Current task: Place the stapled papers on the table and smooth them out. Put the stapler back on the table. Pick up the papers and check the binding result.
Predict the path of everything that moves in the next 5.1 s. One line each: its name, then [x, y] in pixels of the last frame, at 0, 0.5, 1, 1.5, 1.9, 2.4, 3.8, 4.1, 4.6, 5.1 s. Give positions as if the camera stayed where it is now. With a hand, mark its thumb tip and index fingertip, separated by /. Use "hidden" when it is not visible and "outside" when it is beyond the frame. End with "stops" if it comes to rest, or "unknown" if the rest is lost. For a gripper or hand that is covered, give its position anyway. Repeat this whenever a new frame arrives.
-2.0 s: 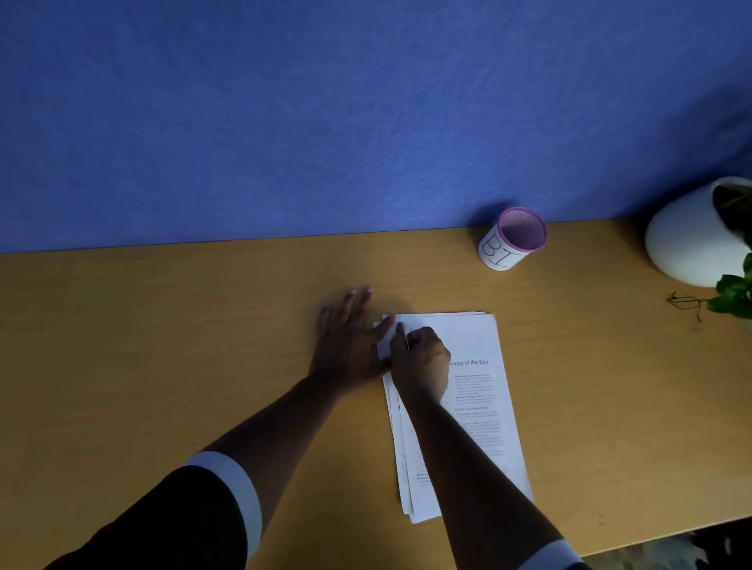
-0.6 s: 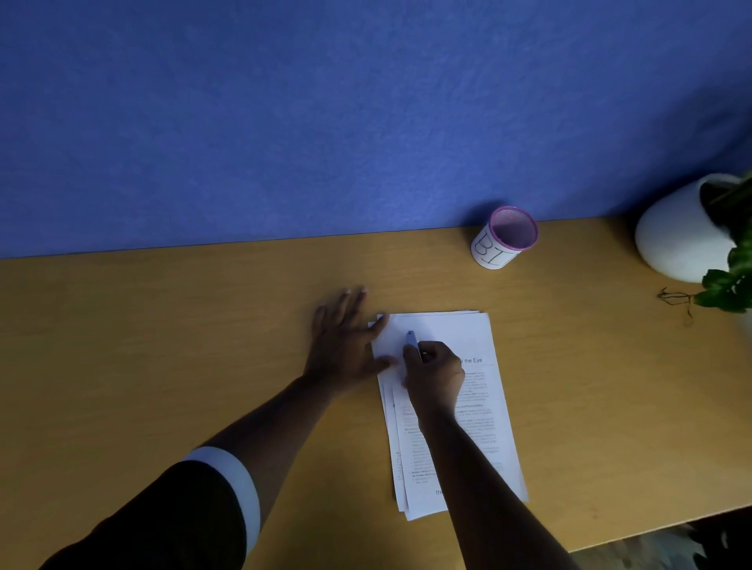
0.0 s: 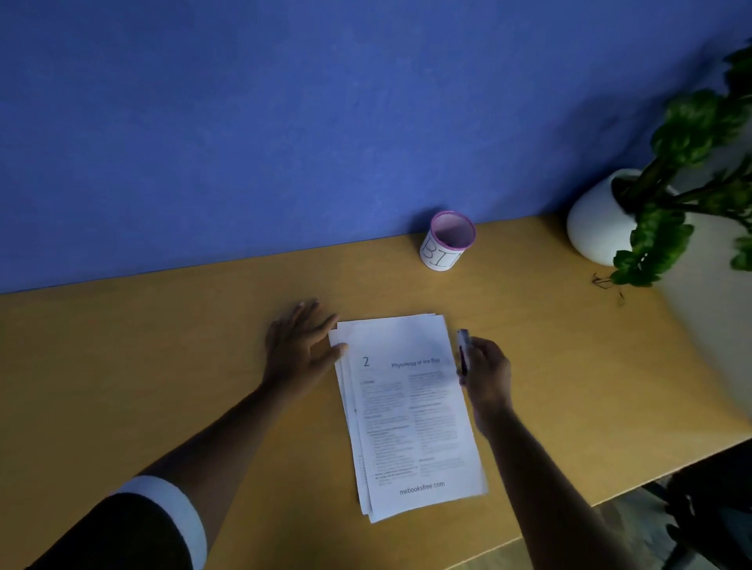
small grey and pink stapler: [465, 349] [511, 322] [500, 324] [505, 334] stops
left hand: [344, 345]/[335, 317] [298, 366]/[288, 336] [301, 367]/[288, 335] [305, 365]/[293, 337] [356, 375]/[330, 331] [357, 378]/[333, 329] [356, 393]/[336, 343] [358, 390]/[336, 339] [356, 383]/[334, 336] [358, 375]/[332, 324]
right hand: [466, 343]/[460, 353] [512, 327]/[513, 330] [499, 339]/[500, 335] [388, 327]/[390, 322] [352, 331]/[354, 329] [355, 329]/[356, 333] [469, 227]/[467, 226] [460, 235]/[463, 231] [437, 277]/[449, 264] [388, 423]/[400, 372]

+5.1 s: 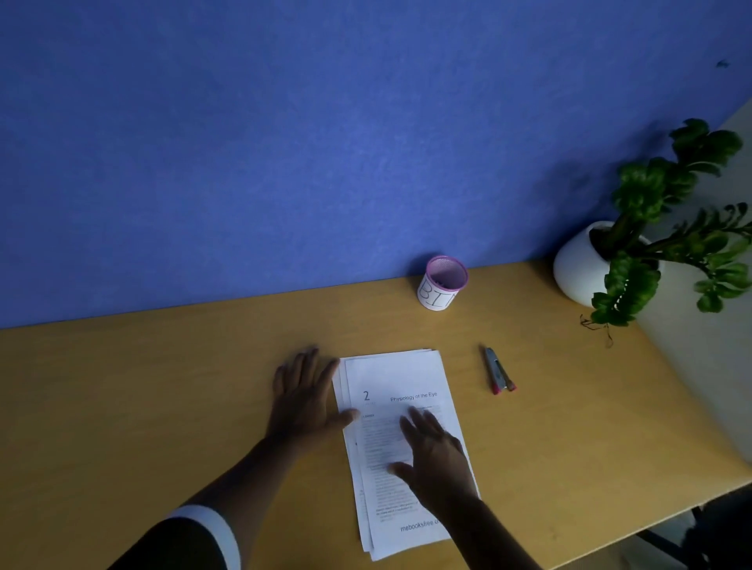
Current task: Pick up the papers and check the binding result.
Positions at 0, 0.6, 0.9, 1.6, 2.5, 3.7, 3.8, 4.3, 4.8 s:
stack of printed papers: [402, 444] [402, 444] [402, 444] [404, 442] [391, 361] [383, 385] [380, 387] [382, 375] [387, 399]
left hand: [357, 408]/[333, 359] [362, 425]/[337, 408] [358, 404]/[335, 399] [359, 409]/[353, 410] [335, 349]/[346, 350] [314, 314]/[325, 341] [311, 309]/[326, 329] [342, 329]/[363, 333] [343, 327]/[368, 327]
right hand: [386, 458]/[398, 407] [388, 465]/[399, 416] [388, 465]/[400, 417] [389, 464]/[401, 419] [460, 364]/[448, 362] [442, 367]/[443, 386] [442, 372]/[441, 391] [396, 305]/[394, 277] [388, 298]/[374, 274]

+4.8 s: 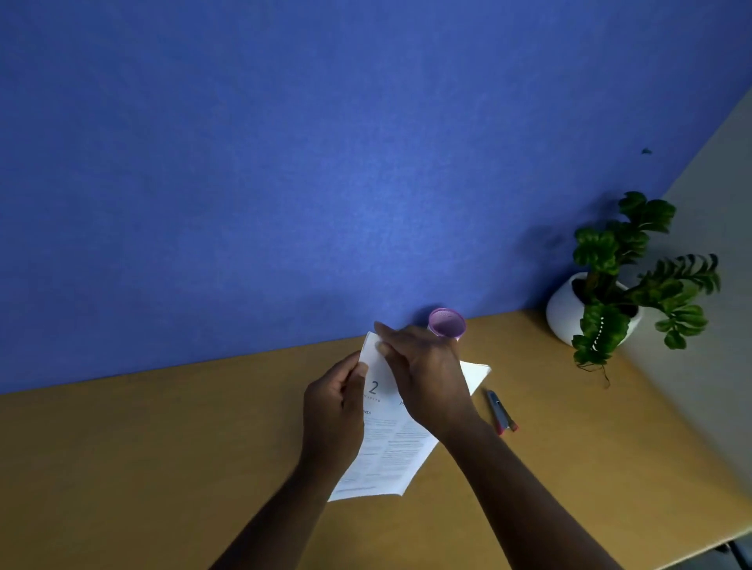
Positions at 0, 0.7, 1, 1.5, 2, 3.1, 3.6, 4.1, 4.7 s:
small grey and pink stapler: [501, 413] [501, 413] [501, 413] [501, 413] [498, 400] [431, 347] [422, 350] [422, 351] [444, 337]
left hand: [356, 366]/[376, 366] [365, 369]/[381, 379] [361, 375]/[376, 388] [368, 376]/[374, 381] [373, 373]/[376, 386] [381, 370]/[395, 383] [381, 373]/[395, 384] [385, 377]/[389, 381] [373, 375]/[380, 378]
right hand: [389, 342]/[379, 324] [403, 348]/[395, 350] [433, 347]/[425, 350] [505, 404]/[516, 401] [504, 400]/[508, 403] [428, 347]/[426, 333] [423, 353]/[417, 345] [418, 355]/[415, 349] [442, 333]/[443, 334]

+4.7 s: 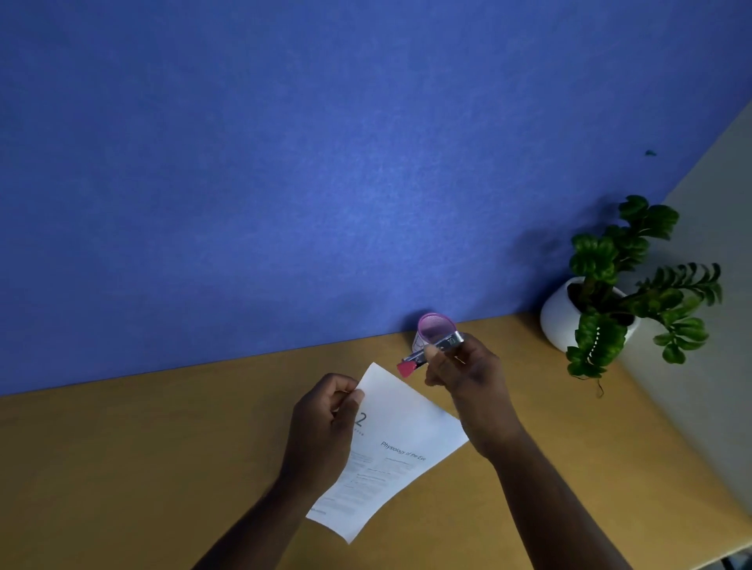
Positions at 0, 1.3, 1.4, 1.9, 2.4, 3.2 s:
stack of printed papers: [376, 461] [363, 463] [362, 462] [367, 428] [367, 407] [374, 420]
small grey and pink stapler: [430, 354] [483, 416] stops
left hand: [354, 392]/[360, 396] [335, 393]/[342, 396] [334, 391]/[341, 394] [329, 367]/[334, 367] [309, 358]/[323, 380] [327, 437]/[337, 432]
right hand: [428, 349]/[429, 349] [482, 425]/[490, 418] [480, 425]/[491, 418] [456, 411]/[420, 401] [423, 407]/[412, 397] [420, 423]/[408, 421]

